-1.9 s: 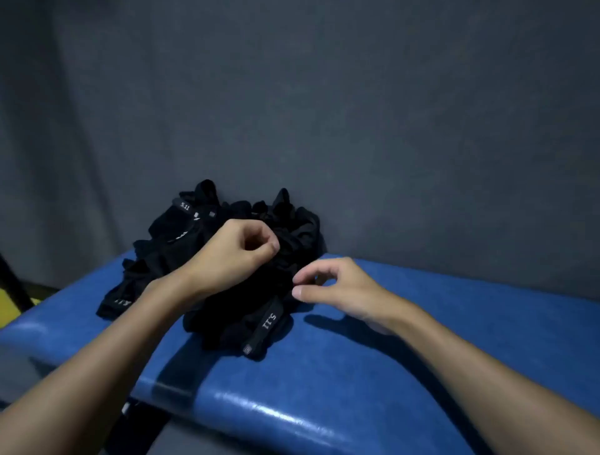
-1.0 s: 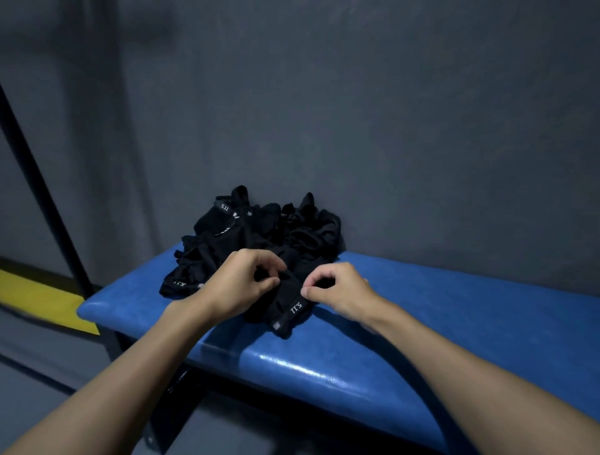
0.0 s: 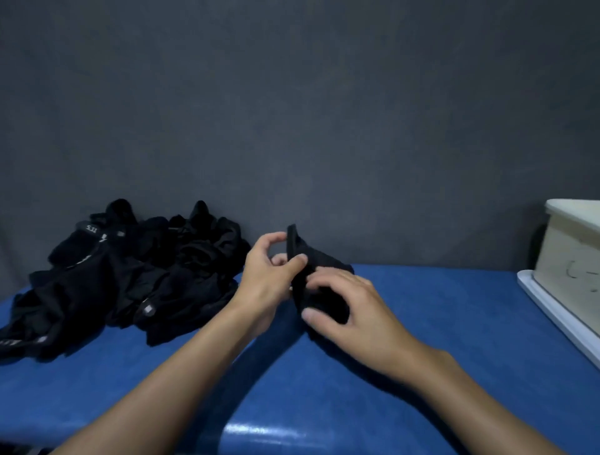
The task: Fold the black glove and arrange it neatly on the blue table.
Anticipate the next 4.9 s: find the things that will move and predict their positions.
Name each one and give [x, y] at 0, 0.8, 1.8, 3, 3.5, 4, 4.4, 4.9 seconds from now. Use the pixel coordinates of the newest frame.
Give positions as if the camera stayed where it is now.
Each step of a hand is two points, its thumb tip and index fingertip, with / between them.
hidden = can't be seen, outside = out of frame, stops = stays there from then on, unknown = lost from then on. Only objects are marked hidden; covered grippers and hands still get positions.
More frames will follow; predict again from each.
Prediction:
black fingerless glove: [317, 274] [319, 288] [323, 307] [332, 330] stops
black fingerless glove: hidden hidden hidden [211, 297] [247, 308] [284, 288] [309, 271] [324, 244]
left hand: [305, 255]/[294, 236] [294, 270]/[295, 224] [315, 325]/[311, 293] [196, 282]/[205, 283] [236, 316]/[234, 296] [242, 284]/[248, 259] [278, 255]/[283, 235] [310, 219]/[318, 203]
right hand: [306, 306]/[305, 289] [347, 279]/[339, 257] [336, 327]/[336, 297] [224, 291]/[221, 285] [268, 281]/[265, 265] [310, 258]/[304, 238] [337, 248]/[331, 228] [333, 239]/[332, 217]

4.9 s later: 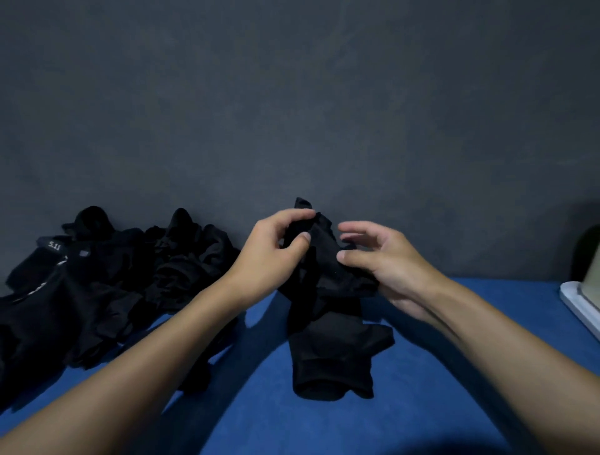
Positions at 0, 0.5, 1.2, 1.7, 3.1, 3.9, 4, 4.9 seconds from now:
black fingerless glove: [334, 356] [334, 356] [321, 290] hidden [326, 298] stops
black fingerless glove: [323, 263] [311, 311] [240, 322] [283, 353] [326, 425] [315, 446] [315, 447] outside
black fingerless glove with 5.11 strap: [120, 389] [120, 389] [120, 389] [120, 389] [120, 389] [84, 400] [170, 365] [137, 404]
left hand: [306, 233]/[316, 213] [284, 290]/[293, 231] [222, 301]/[232, 248] [253, 332]/[269, 275] [319, 440]/[314, 347] [225, 369]/[236, 341] [202, 361]/[216, 333] [157, 360]/[180, 341]
right hand: [335, 257]/[334, 228] [372, 278]/[363, 263] [324, 307]/[330, 279] [326, 321]/[319, 282] [329, 442]/[326, 362] [287, 409]/[282, 371] [264, 387]/[258, 358] [197, 353]/[200, 329]

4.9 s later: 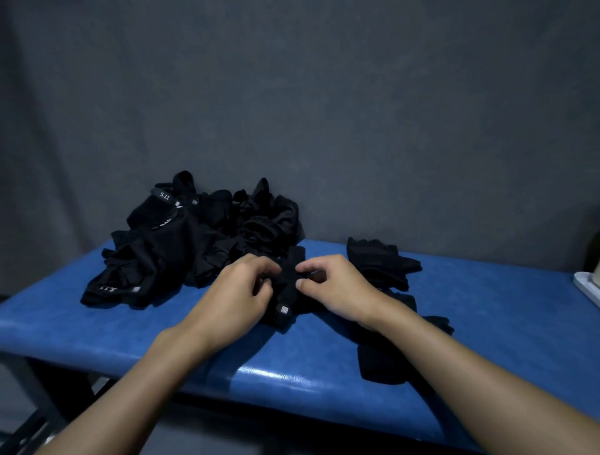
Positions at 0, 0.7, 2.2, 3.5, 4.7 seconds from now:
black fingerless glove: [389, 352] [389, 352] [389, 352] [389, 352] [400, 376]
black fingerless glove with 5.11 strap: [284, 289] [351, 257] [452, 336] [454, 340] [440, 341]
left hand: [268, 280]/[281, 270] [315, 257]/[322, 226] [417, 347]/[418, 325] [396, 320]/[399, 312] [386, 341]/[382, 303]
right hand: [294, 280]/[291, 266] [366, 261]/[362, 241] [444, 321]/[445, 325] [452, 322]/[432, 308] [424, 348]/[405, 326]

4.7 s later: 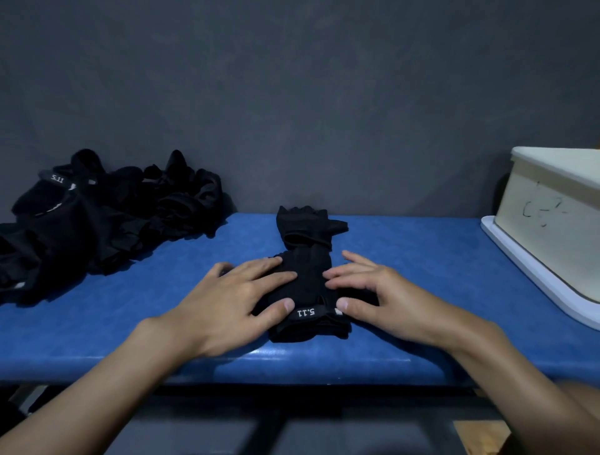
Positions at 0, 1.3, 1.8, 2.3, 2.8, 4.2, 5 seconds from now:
black fingerless glove: [311, 331] [305, 287] [305, 278] [353, 281] [429, 252] [438, 219] [438, 219]
black fingerless glove with 5.11 strap: [307, 289] [307, 271] [305, 265] [353, 270] [429, 244] [436, 211] [436, 211]
left hand: [290, 299]/[298, 266] [291, 262]/[289, 280] [283, 267]/[276, 249] [338, 280]/[327, 266] [429, 258]/[415, 237] [383, 214]/[372, 203] [188, 215]/[184, 190]
right hand: [334, 301]/[319, 284] [331, 273]/[324, 254] [321, 248]/[332, 235] [360, 291]/[370, 231] [467, 264]/[469, 240] [401, 232]/[405, 199] [205, 210]/[200, 187]

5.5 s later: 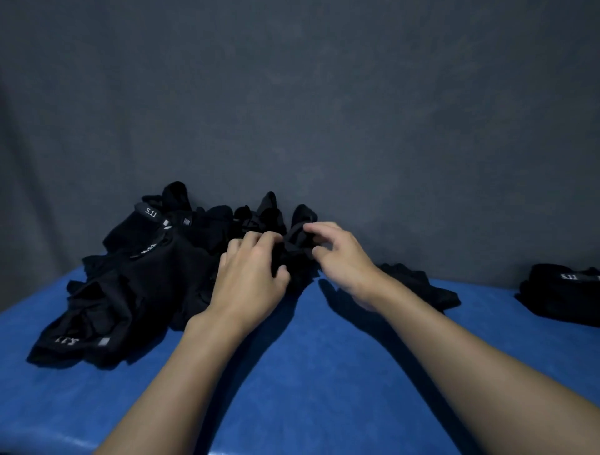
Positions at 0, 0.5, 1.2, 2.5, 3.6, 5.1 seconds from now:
black fingerless glove: [299, 244] [356, 242] [444, 298] [467, 319] [459, 428] [454, 429]
left hand: [285, 263]/[280, 231] [352, 269]/[344, 231] [410, 258]/[421, 273] [421, 261]/[425, 231] [462, 435]/[438, 386] [459, 446]/[445, 371]
right hand: [318, 246]/[302, 223] [390, 247]/[369, 211] [439, 275]/[444, 273] [478, 297]/[477, 259] [440, 347]/[445, 346] [435, 388]/[405, 337]

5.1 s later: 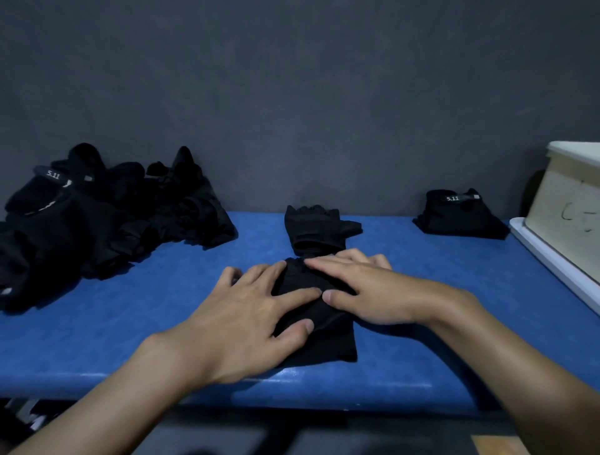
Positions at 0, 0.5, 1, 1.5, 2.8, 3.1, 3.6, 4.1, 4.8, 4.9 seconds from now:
black fingerless glove: [317, 314] [323, 310] [322, 312] [289, 317] stops
black fingerless glove with 5.11 strap: [202, 214] [202, 214] [202, 214] [202, 214] [250, 213] [265, 227] [298, 237] [284, 250] [315, 275] [310, 285]
left hand: [310, 322]/[323, 277] [322, 324]/[320, 273] [320, 327]/[320, 275] [220, 252]/[227, 235] [199, 191]/[194, 181] [219, 196]/[209, 180] [247, 226]/[240, 180] [260, 201]/[251, 165] [271, 248]/[259, 219] [270, 267]/[259, 236]
right hand: [318, 293]/[300, 258] [352, 294]/[347, 287] [344, 315]/[325, 291] [267, 237]/[264, 233] [279, 169]/[258, 169] [310, 174]/[295, 183] [281, 197]/[280, 196] [280, 218]/[276, 198] [330, 232]/[348, 216] [324, 256]/[338, 237]

